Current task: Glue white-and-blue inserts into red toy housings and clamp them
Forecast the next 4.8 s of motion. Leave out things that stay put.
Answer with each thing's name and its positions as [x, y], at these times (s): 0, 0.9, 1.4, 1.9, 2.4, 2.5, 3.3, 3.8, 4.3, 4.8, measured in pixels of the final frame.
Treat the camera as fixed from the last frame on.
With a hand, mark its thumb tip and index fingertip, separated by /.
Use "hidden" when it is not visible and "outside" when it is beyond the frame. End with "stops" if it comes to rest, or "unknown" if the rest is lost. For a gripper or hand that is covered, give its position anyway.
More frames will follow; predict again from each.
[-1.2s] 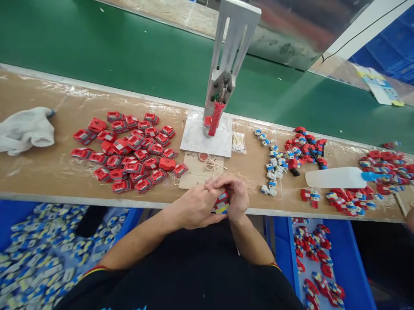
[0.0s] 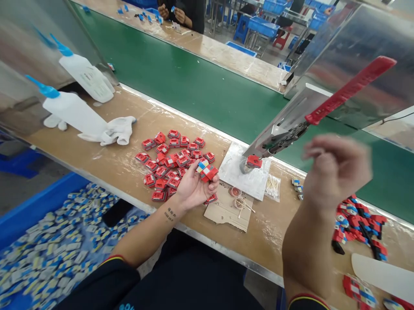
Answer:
red toy housing with insert: [206, 171] [227, 151] [250, 156] [255, 160] [255, 161] stops
red toy housing with insert: [254, 162] [295, 153] [331, 185] stops
red clamp lever: [349, 90] [349, 90] [349, 90] [328, 156] [285, 177] [278, 180] [264, 166] stops
left hand: [201, 157]/[213, 171] [227, 161]/[225, 147] [247, 164]/[250, 152] [252, 167]/[256, 156] [253, 168]/[256, 158] [253, 168]/[255, 159] [253, 171]/[255, 158] [232, 156]/[245, 147] [199, 150]/[211, 138] [215, 156]/[218, 157]
right hand: [322, 151]/[315, 145] [288, 155]/[295, 154] [356, 121]/[349, 115] [303, 149]/[314, 134] [275, 174]/[269, 176] [276, 179]/[267, 180] [254, 171]/[250, 172] [306, 200]/[288, 190] [280, 219]/[273, 216] [254, 220]/[252, 215]

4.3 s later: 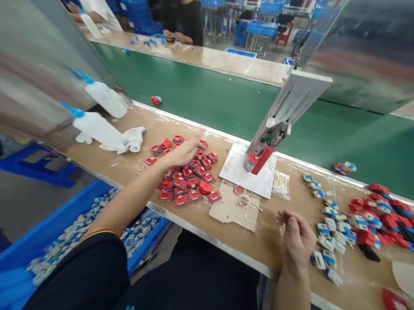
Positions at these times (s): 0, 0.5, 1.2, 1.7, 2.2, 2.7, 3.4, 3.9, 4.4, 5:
red toy housing: hidden hidden [228, 200] [223, 194] [225, 200] [229, 206] stops
cotton swab: hidden hidden [248, 203] [249, 203] [255, 201] [257, 204] [237, 208] [236, 206] [239, 206] [236, 209]
left hand: [200, 151]/[211, 139] [217, 155]/[220, 156] [232, 210]/[231, 194] [228, 199]/[226, 187] [229, 205]/[227, 193] [234, 214]/[232, 199] [235, 217]/[232, 200] [234, 216]/[234, 200] stops
right hand: [288, 216]/[282, 214] [260, 218]/[257, 213] [245, 200]/[241, 198] [242, 200]/[239, 197] [255, 199]/[257, 201] [259, 202]/[263, 206] [240, 206]/[243, 208] [239, 207]/[241, 206] stops

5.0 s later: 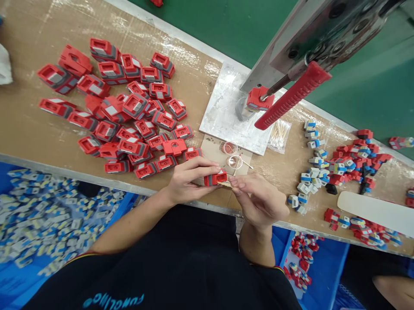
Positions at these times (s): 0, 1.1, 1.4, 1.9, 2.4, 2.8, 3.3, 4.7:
red toy housing: [215, 179] [215, 180] [217, 182] [216, 182] [214, 179] [210, 174] [208, 184] [229, 182]
cotton swab: [228, 183] [233, 182] [230, 182] [228, 181] [250, 166] [238, 169] stops
white-and-blue insert: [314, 144] [314, 144] [314, 144] [314, 144] [314, 144] [314, 144] [326, 152] [238, 191]
left hand: [221, 184]/[223, 170] [223, 186]/[223, 171] [224, 190]/[225, 173] [224, 191]/[225, 174] [222, 191]/[220, 171] [215, 182]/[213, 164] [214, 185]/[214, 169] [228, 192]/[237, 185]
right hand: [233, 184]/[233, 185] [238, 180]/[238, 179] [235, 181]/[234, 183] [236, 182]/[234, 184] [255, 169]/[253, 169] [321, 168]/[323, 161] [311, 155]/[323, 143] [227, 197]/[236, 187]

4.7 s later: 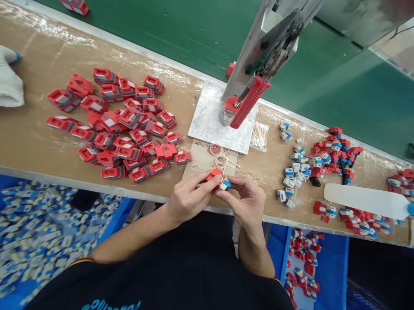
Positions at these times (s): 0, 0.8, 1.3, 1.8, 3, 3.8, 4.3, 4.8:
red toy housing with insert: [232, 106] [232, 106] [232, 106] [232, 106] hidden [272, 90] [325, 65] [325, 65]
red clamp lever: [249, 103] [249, 103] [256, 110] hidden hidden hidden hidden [281, 84]
red toy housing: [215, 177] [215, 193] hidden hidden [137, 168] [210, 92] [231, 105] [235, 107]
white-and-blue insert: [224, 185] [219, 208] hidden hidden [146, 179] hidden hidden hidden
left hand: [215, 187]/[222, 178] [220, 217]/[213, 184] unknown
right hand: [213, 190]/[222, 182] [223, 215]/[221, 182] [244, 154]/[235, 144] [252, 105]/[259, 97] unknown

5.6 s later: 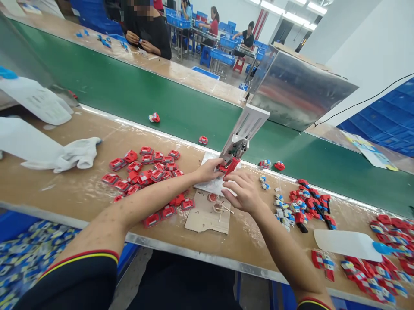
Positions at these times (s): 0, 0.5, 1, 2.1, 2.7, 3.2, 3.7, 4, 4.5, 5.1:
red clamp lever: [232, 167] [241, 169] [234, 175] [231, 167] stops
red toy housing: [203, 139] [203, 139] [203, 139] [251, 146] [191, 205] [200, 205] [199, 207] [199, 207] [196, 207] [193, 206]
cotton swab: hidden hidden hidden hidden [221, 209] [218, 208] [225, 204] [227, 203] [210, 212] [207, 214]
left hand: [223, 172]/[224, 169] [224, 171]/[226, 168] [223, 172]/[225, 169] [189, 211]/[193, 210] [185, 208]/[195, 202] [205, 221]/[202, 204] [206, 225]/[203, 209] stops
right hand: [220, 185]/[221, 185] [236, 166]/[245, 161] [227, 176]/[223, 179] [250, 151]/[253, 153] [226, 218]/[229, 205] [216, 206]/[213, 207] [222, 203]/[221, 206] [229, 201]/[232, 204] [214, 210]/[217, 213] [211, 212]/[214, 213]

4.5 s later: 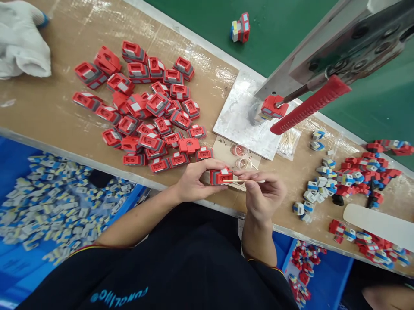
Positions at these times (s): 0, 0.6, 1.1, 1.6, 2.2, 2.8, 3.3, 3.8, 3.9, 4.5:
red toy housing: [221, 177] [212, 177] [216, 177] [227, 178] [235, 177] [244, 179] [246, 179] stops
right hand: [247, 181]/[249, 182] [239, 180]/[244, 181] [239, 182]/[244, 183] [239, 182]/[237, 180] [239, 182]/[239, 180] [242, 184]/[242, 183] [242, 186]/[243, 189] [245, 182]/[246, 181] [245, 181]/[244, 182] [253, 185]/[257, 185]

